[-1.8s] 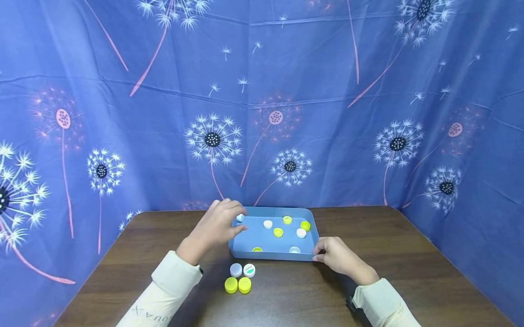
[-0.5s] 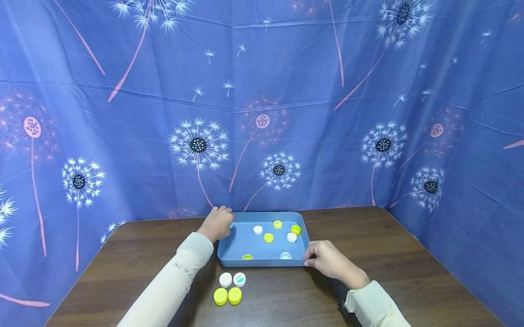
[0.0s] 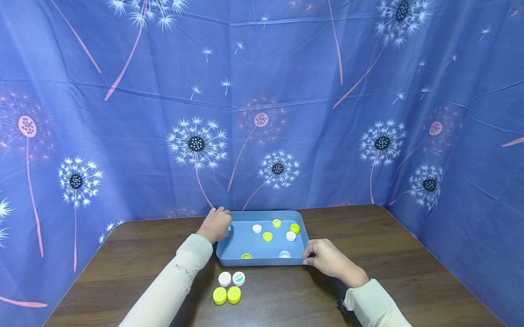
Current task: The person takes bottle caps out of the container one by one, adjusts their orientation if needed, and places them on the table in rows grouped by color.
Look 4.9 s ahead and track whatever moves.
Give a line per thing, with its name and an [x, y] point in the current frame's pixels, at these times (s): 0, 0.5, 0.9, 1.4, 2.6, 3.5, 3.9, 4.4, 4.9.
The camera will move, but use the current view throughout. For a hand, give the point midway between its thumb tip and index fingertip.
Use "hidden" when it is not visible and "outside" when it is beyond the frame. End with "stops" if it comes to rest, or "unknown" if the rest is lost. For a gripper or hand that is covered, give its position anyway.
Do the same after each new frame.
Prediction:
white bottle cap: [230, 225] [229, 226] [241, 216] [234, 226] [210, 275] [208, 279] stops
left hand: [232, 229] [232, 229] [247, 217] [240, 229] [214, 281] [212, 286] [212, 285] [206, 279] [222, 240]

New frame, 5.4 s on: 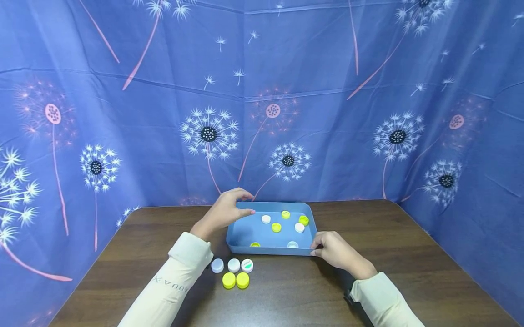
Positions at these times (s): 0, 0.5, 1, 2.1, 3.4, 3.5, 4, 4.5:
white bottle cap with print: [266, 219] [266, 219] [266, 219] [268, 220] [270, 218] [270, 218] [263, 211] [253, 214]
left hand: [259, 206] [274, 204] [273, 214] [272, 223] [275, 220] [275, 218] [270, 212] [258, 217]

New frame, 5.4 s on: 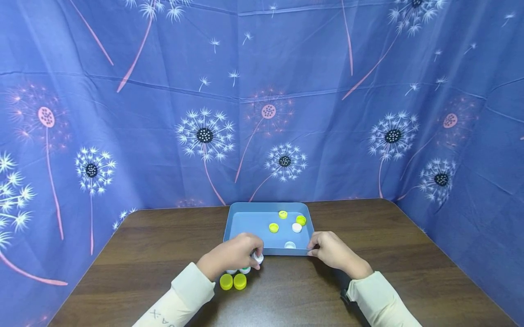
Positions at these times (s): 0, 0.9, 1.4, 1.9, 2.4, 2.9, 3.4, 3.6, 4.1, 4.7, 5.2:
yellow bottle cap: [252, 246] [252, 246] [252, 246] [252, 246] [252, 246] [252, 246] hidden hidden hidden [250, 238] [241, 226]
left hand: [262, 266] [262, 276] [262, 275] [267, 251] [264, 231] [265, 233] [259, 246] [258, 247] [256, 247] [255, 244] [246, 229]

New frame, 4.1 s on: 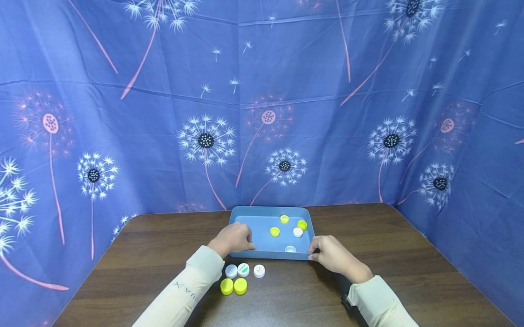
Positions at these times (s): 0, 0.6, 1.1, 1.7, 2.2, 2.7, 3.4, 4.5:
yellow bottle cap: hidden [250, 242] [241, 229] [232, 243] [214, 275] [209, 289] stops
left hand: [256, 252] [256, 248] [247, 233] [238, 249] [221, 281] [212, 297] [210, 297] [224, 268]

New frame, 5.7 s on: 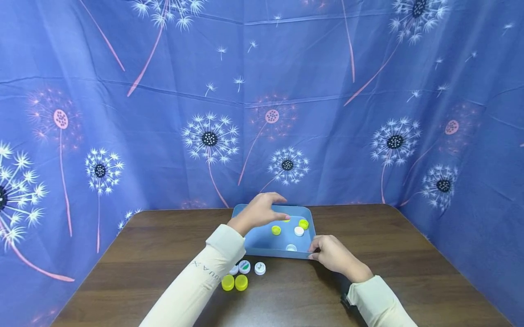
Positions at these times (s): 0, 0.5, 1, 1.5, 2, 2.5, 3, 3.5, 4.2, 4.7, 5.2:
yellow bottle cap: [276, 230] [276, 230] [276, 231] [277, 232] [277, 233] [278, 231] [271, 219] [264, 232] [257, 265] [256, 281] [255, 284]
left hand: [294, 211] [296, 224] [295, 234] [292, 237] [285, 234] [285, 233] [282, 224] [273, 237] [264, 273] [261, 291] [258, 293]

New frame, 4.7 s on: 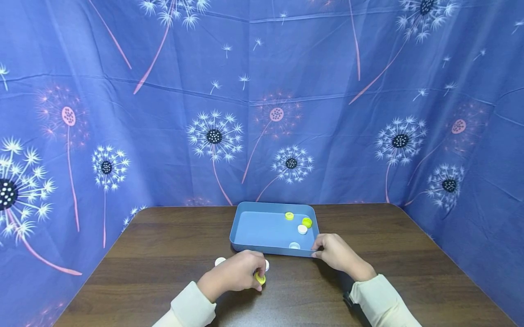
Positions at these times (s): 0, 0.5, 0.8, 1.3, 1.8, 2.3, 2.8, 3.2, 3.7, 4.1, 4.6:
left hand: [265, 288] [262, 291] [264, 291] [250, 251] [238, 249] [237, 252] [238, 251] [236, 251] [234, 250] stops
right hand: [319, 256] [319, 257] [319, 257] [318, 257] [318, 257] [319, 257] [316, 254] [305, 220] [290, 213] [292, 217] [289, 221]

